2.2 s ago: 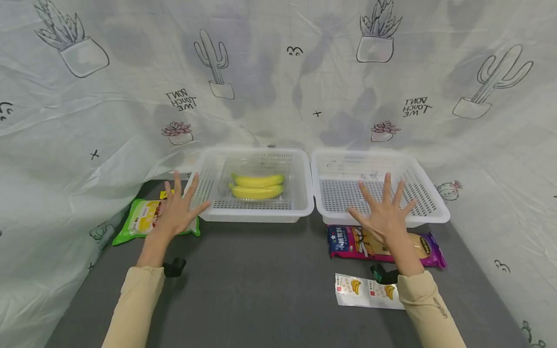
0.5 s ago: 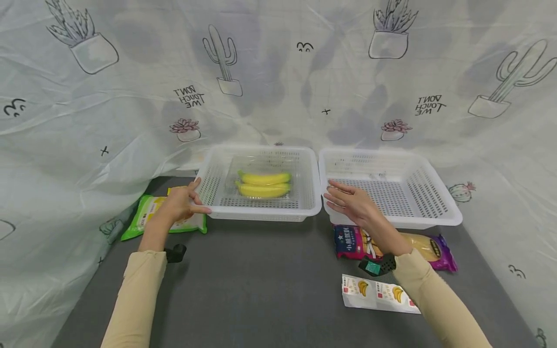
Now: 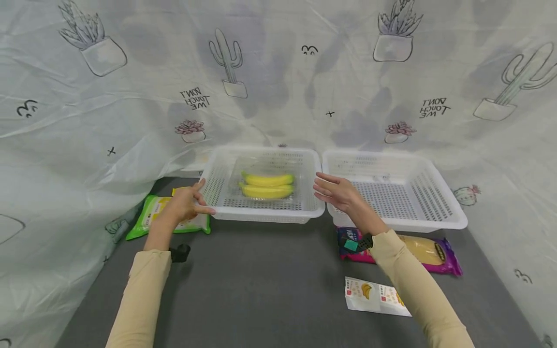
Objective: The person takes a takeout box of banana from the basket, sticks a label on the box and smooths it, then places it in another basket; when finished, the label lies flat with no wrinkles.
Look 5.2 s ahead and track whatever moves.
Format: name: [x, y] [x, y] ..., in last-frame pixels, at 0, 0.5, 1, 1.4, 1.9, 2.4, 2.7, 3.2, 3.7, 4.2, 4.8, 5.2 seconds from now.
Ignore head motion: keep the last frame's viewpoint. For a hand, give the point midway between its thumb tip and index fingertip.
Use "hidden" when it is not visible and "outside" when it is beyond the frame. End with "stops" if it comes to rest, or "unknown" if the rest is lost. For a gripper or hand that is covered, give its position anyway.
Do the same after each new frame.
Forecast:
clear plastic box of bananas: [267, 182] [267, 182] [267, 182] [265, 181] [263, 181] [265, 178] [266, 177] [267, 179] [269, 178] [269, 181] [271, 186] [274, 200]
right hand: [316, 178] [296, 175] [288, 180] [281, 178] [277, 182] [279, 183] [284, 186] [288, 188] [290, 187] [292, 192] [298, 204] [306, 220]

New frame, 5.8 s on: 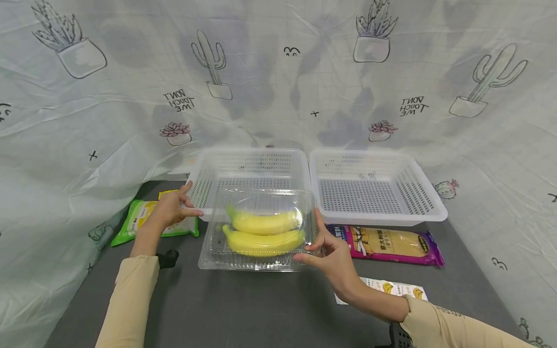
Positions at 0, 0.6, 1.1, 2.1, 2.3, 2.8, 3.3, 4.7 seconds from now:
clear plastic box of bananas: [259, 230] [262, 252] [262, 263] [249, 254] stops
left hand: [193, 216] [193, 216] [193, 216] [193, 216] [193, 215] [197, 209] [213, 223] [342, 288]
right hand: [299, 254] [298, 281] [295, 288] [278, 278] [275, 277] [275, 270] [327, 257] [361, 285]

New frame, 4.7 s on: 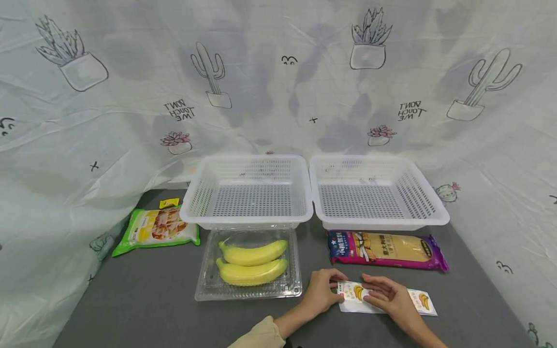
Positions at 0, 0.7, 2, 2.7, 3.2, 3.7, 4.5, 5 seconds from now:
white banana sticker label: [352, 291] [352, 291] [350, 294] [354, 289] [354, 293] [375, 278] [377, 266] [353, 252]
left hand: [346, 294] [344, 294] [345, 294] [348, 297] [348, 300] [345, 296] [236, 261] [221, 275]
right hand: [364, 291] [361, 290] [357, 303] [357, 293] [359, 299] [378, 279] [379, 267] [354, 252]

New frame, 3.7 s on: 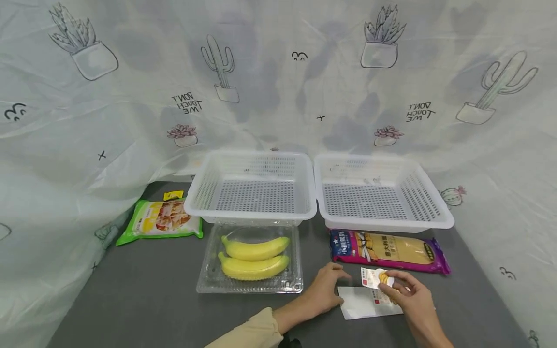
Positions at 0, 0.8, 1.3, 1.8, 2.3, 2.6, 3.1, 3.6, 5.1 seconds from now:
white banana sticker label: [377, 278] [379, 266] [357, 252] [324, 239] [292, 238] [280, 239] [259, 243] [254, 248] [254, 250]
left hand: [346, 295] [239, 256] [223, 269] stops
right hand: [380, 279] [381, 268] [357, 252] [327, 239] [291, 238] [277, 238] [257, 242] [250, 247] [249, 240]

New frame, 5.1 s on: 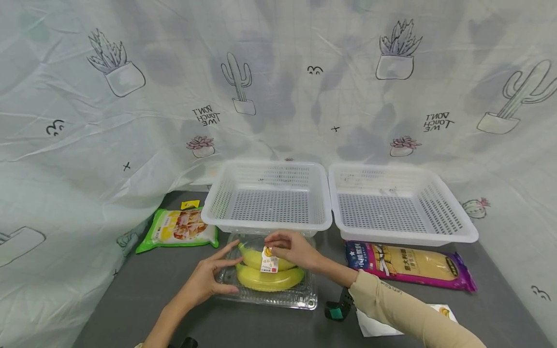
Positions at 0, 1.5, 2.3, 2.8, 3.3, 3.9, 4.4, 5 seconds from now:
clear plastic box of bananas: [269, 269] [269, 269] [268, 269] [264, 272] [272, 234] [287, 206] [301, 196] [324, 192]
white banana sticker label: [270, 259] [270, 258] [269, 260] [265, 260] [272, 223] [288, 195] [304, 184] [325, 179]
left hand: [237, 276] [237, 277] [233, 281] [219, 289] [223, 253] [245, 218] [264, 204] [289, 198]
right hand: [264, 249] [325, 240] [453, 236] [456, 242] stops

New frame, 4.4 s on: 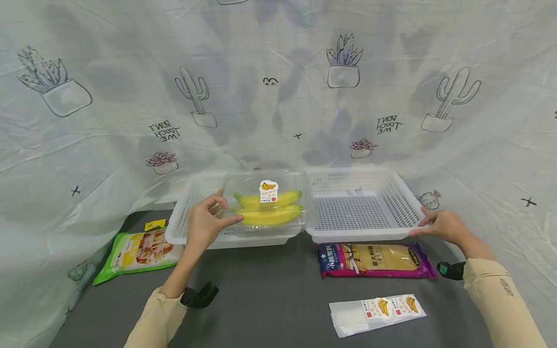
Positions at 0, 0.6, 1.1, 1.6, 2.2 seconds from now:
clear plastic box of bananas: [266, 204] [289, 198] [314, 193] [338, 191] [351, 203]
white banana sticker label: [269, 191] [290, 185] [316, 181] [341, 178] [357, 192]
left hand: [230, 215] [255, 206] [283, 199] [312, 194] [337, 203]

